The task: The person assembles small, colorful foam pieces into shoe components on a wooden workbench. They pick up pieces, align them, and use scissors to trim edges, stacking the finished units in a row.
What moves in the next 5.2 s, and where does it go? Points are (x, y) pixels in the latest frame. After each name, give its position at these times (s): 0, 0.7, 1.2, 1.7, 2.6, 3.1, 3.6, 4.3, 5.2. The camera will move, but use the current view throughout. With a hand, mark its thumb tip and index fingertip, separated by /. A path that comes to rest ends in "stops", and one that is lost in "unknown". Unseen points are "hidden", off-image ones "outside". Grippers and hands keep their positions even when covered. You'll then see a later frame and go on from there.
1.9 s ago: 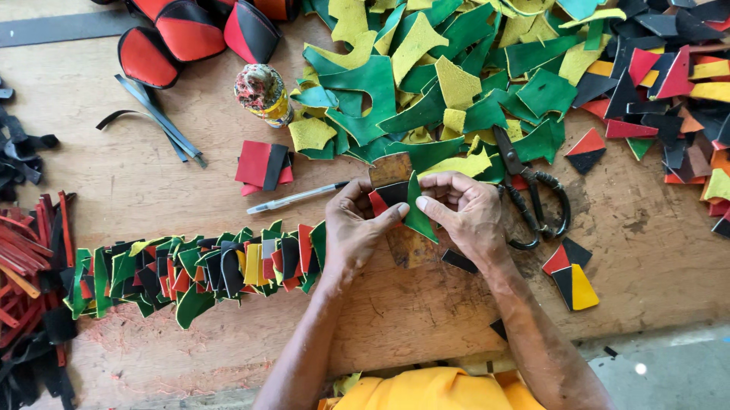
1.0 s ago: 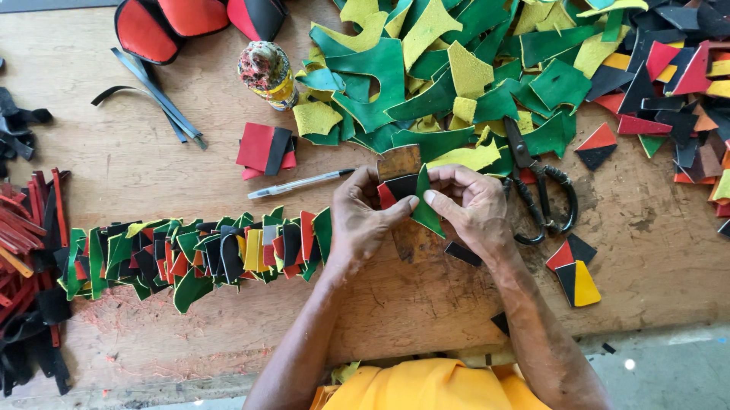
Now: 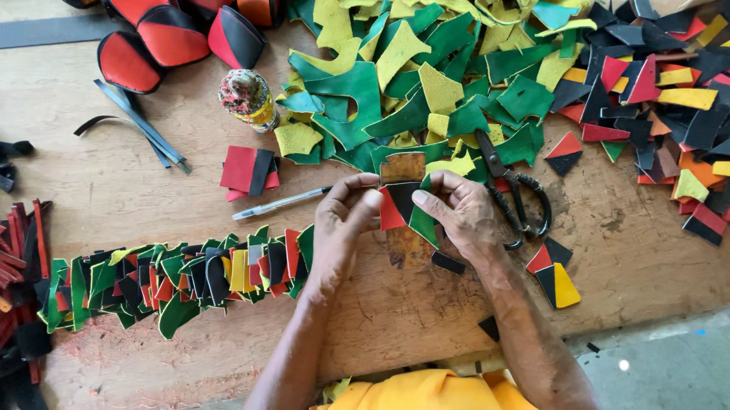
stained brown template strip: (407, 208) (407, 209) (415, 210) (415, 210) (415, 210) (415, 210) (415, 210) (439, 203) (442, 201)
red and black foam panel: (398, 205) (399, 207) (364, 203) (327, 244) (323, 265) stops
pointed green foam piece: (423, 216) (423, 214) (446, 216) (345, 250) (334, 250) stops
red and black foam panel: (549, 255) (549, 255) (549, 255) (549, 255) (549, 255) (547, 244) (545, 234) (503, 236) (451, 200)
yellow and black foam panel: (559, 286) (559, 286) (559, 286) (559, 286) (559, 286) (561, 269) (564, 251) (531, 254) (523, 245)
black tapered foam scrap: (489, 328) (489, 328) (489, 328) (489, 328) (489, 328) (489, 328) (521, 306) (501, 285) (501, 285)
left hand: (376, 195)/(375, 179) (412, 219)/(382, 185) (364, 220)/(350, 191) (321, 257)/(314, 246) (427, 272)/(444, 243) (539, 299)/(545, 275) (539, 316)/(547, 284) (471, 223)/(464, 196) (434, 210)/(436, 191)
right hand: (417, 197)/(418, 194) (427, 230)/(433, 210) (461, 217)/(455, 195) (348, 246)/(334, 224) (431, 225)/(439, 194) (536, 226)/(560, 188) (548, 255)/(559, 211) (530, 230)/(529, 213) (474, 221)/(473, 207)

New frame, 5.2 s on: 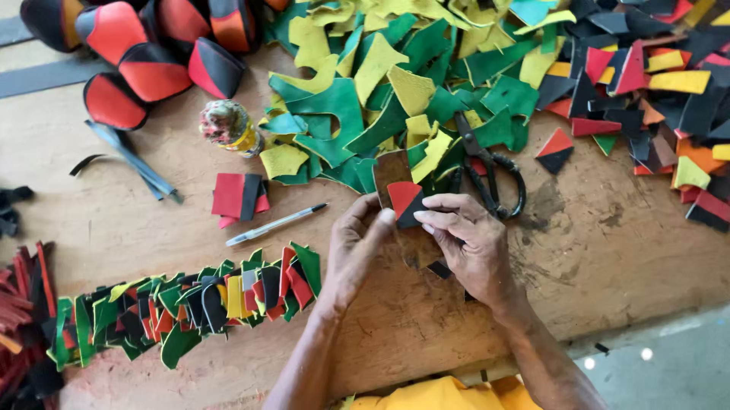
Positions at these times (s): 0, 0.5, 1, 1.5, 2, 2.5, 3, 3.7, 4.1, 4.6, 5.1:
black-handled scissors: (481, 163) (481, 163) (481, 163) (481, 163) (470, 150) (489, 161) (447, 237) (440, 235) (439, 236) stops
stained brown template strip: (401, 205) (397, 212) (397, 217) (395, 246) stops
red and black foam panel: (407, 204) (399, 206) (399, 211) (409, 211) (410, 203) (393, 194) (403, 186) (397, 185) stops
left hand: (390, 216)/(393, 196) (385, 217)/(389, 200) (380, 214)/(392, 202) (376, 211)/(366, 190) (401, 206)/(382, 176) (383, 196)/(360, 177) (407, 196)/(399, 166) (404, 192)/(394, 162) (399, 189)/(389, 157) stops
right hand: (427, 224)/(422, 211) (415, 235)/(417, 184) (403, 235)/(389, 187) (430, 206)/(439, 197) (472, 192)/(494, 164) (492, 205)/(504, 195) (431, 288)/(418, 249) (422, 285)/(428, 266) (422, 284)/(429, 268) (420, 274)/(428, 270) (415, 269)/(424, 266)

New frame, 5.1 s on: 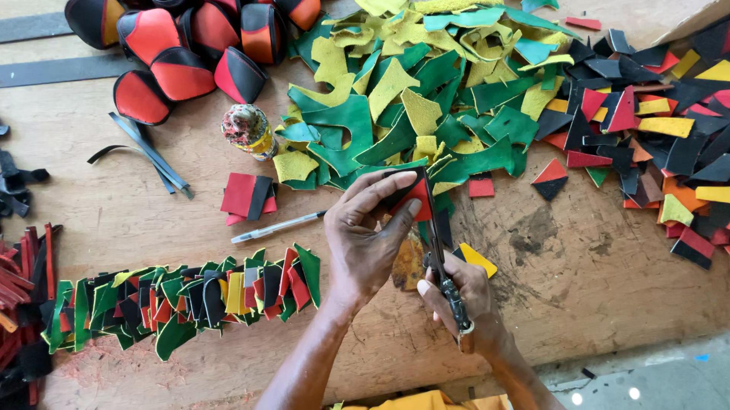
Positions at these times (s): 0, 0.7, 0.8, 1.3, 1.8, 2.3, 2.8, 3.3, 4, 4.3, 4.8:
black-handled scissors: (441, 260) (443, 245) (446, 253) (444, 262) (445, 261) (444, 261) (443, 258) (442, 260) (462, 230) (493, 217) (492, 216)
stained brown template strip: (407, 257) (407, 257) (407, 257) (407, 257) (407, 257) (407, 257) (407, 257) (407, 257) (407, 257) (407, 257) (407, 237)
red and black foam panel: (414, 196) (419, 204) (416, 201) (411, 187) (416, 193) (417, 195) (417, 195) (418, 198) (431, 205) (415, 228) (393, 232)
left hand: (416, 206)/(412, 175) (421, 211)/(416, 183) (418, 210)/(410, 178) (417, 223)/(422, 198) (425, 215)/(419, 183) (425, 218)/(422, 181) (425, 217)/(420, 180) (426, 219)/(423, 184) (434, 223)/(434, 193) (406, 238)/(413, 226) (383, 230)/(363, 207)
right hand: (422, 286)/(430, 284) (422, 274)/(428, 277) (423, 282)/(425, 274) (424, 297)/(418, 276) (422, 292)/(426, 280) (422, 293)/(429, 283) (424, 282)/(429, 282) (424, 278)/(428, 283) (451, 257)/(464, 259) (481, 245)/(506, 238) (425, 242)/(438, 221)

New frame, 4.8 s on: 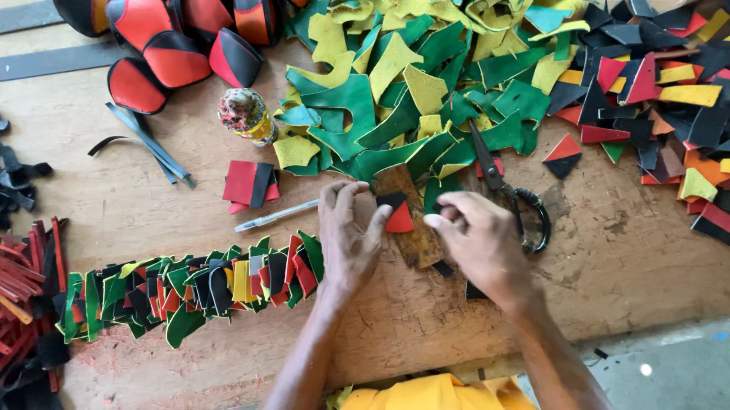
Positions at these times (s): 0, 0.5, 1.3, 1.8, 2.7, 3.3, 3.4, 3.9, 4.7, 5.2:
stained brown template strip: (408, 218) (403, 214) (407, 209) (404, 209) (403, 212) (366, 200) (363, 202) (368, 202) (381, 206) (389, 207)
red and black foam panel: (395, 213) (391, 208) (392, 207) (394, 207) (393, 211) (357, 200) (354, 201) (358, 203) (370, 206) (379, 208)
small green foam piece: hidden hidden hidden hidden hidden (481, 147) (481, 146) (455, 165) (420, 204) (435, 194)
left hand: (385, 211)/(362, 187) (390, 211)/(377, 182) (375, 199)/(374, 189) (378, 200)/(375, 192) (393, 208)/(394, 192) (353, 195)/(354, 181) (351, 197)/(352, 180) (356, 199)/(356, 183) (374, 198)/(372, 186) (382, 203)/(379, 185)
right hand: (428, 221)/(442, 199) (404, 204)/(409, 196) (409, 200)/(414, 192) (411, 200)/(411, 191) (413, 192)/(410, 191) (471, 146)/(473, 138) (473, 148)/(474, 136) (448, 173)/(456, 163) (410, 214)/(411, 205) (418, 197)/(432, 186)

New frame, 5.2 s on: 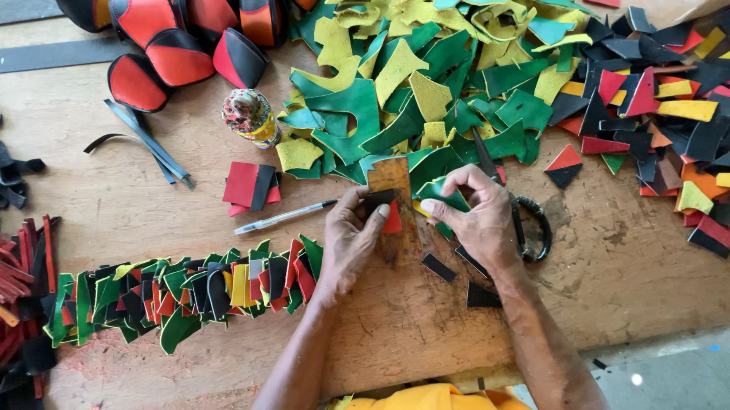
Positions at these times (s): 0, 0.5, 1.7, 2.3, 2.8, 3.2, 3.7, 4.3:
black-handled scissors: (502, 196) (502, 196) (502, 196) (502, 196) (505, 193) (516, 209) (467, 245) (442, 259)
stained brown template strip: (394, 212) (391, 209) (386, 217) (391, 214) (392, 221) (395, 224) (398, 262) (398, 262)
red and black foam panel: (383, 212) (380, 209) (375, 217) (381, 223) (378, 226) (378, 228) (385, 234) (385, 234)
small green foam piece: (441, 200) (432, 209) (416, 213) (413, 214) (399, 195) (397, 192) (403, 179) (405, 176)
left hand: (387, 207)/(384, 188) (382, 203)/(376, 185) (401, 212)/(375, 194) (409, 226)/(404, 200) (406, 219)/(393, 181) (403, 218)/(392, 173) (407, 196)/(401, 168) (415, 192)/(410, 158)
right hand: (425, 203)/(439, 192) (428, 213)/(429, 186) (421, 243)/(406, 193) (424, 219)/(419, 178) (493, 227)/(514, 196) (527, 238)/(533, 216) (448, 290)/(446, 265) (422, 291)/(431, 278)

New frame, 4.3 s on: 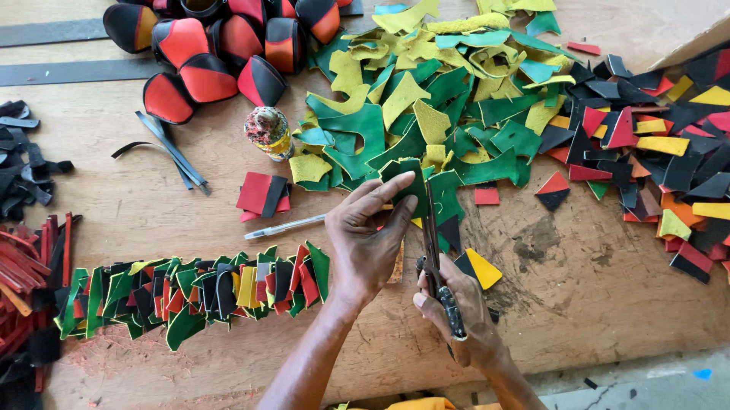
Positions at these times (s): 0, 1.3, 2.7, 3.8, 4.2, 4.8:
black-handled scissors: (436, 268) (434, 265) (436, 269) (437, 252) stops
small green foam piece: (405, 188) (406, 189) (411, 194) (415, 200) stops
left hand: (413, 203)/(409, 173) (414, 204)/(410, 174) (419, 212)/(415, 178) (422, 217)/(421, 183) (422, 215)/(417, 178) (425, 217)/(423, 181)
right hand: (417, 297)/(426, 288) (420, 290)/(423, 289) (419, 293)/(419, 279) (417, 272)/(422, 274) (417, 286)/(419, 274) (421, 274)/(427, 278)

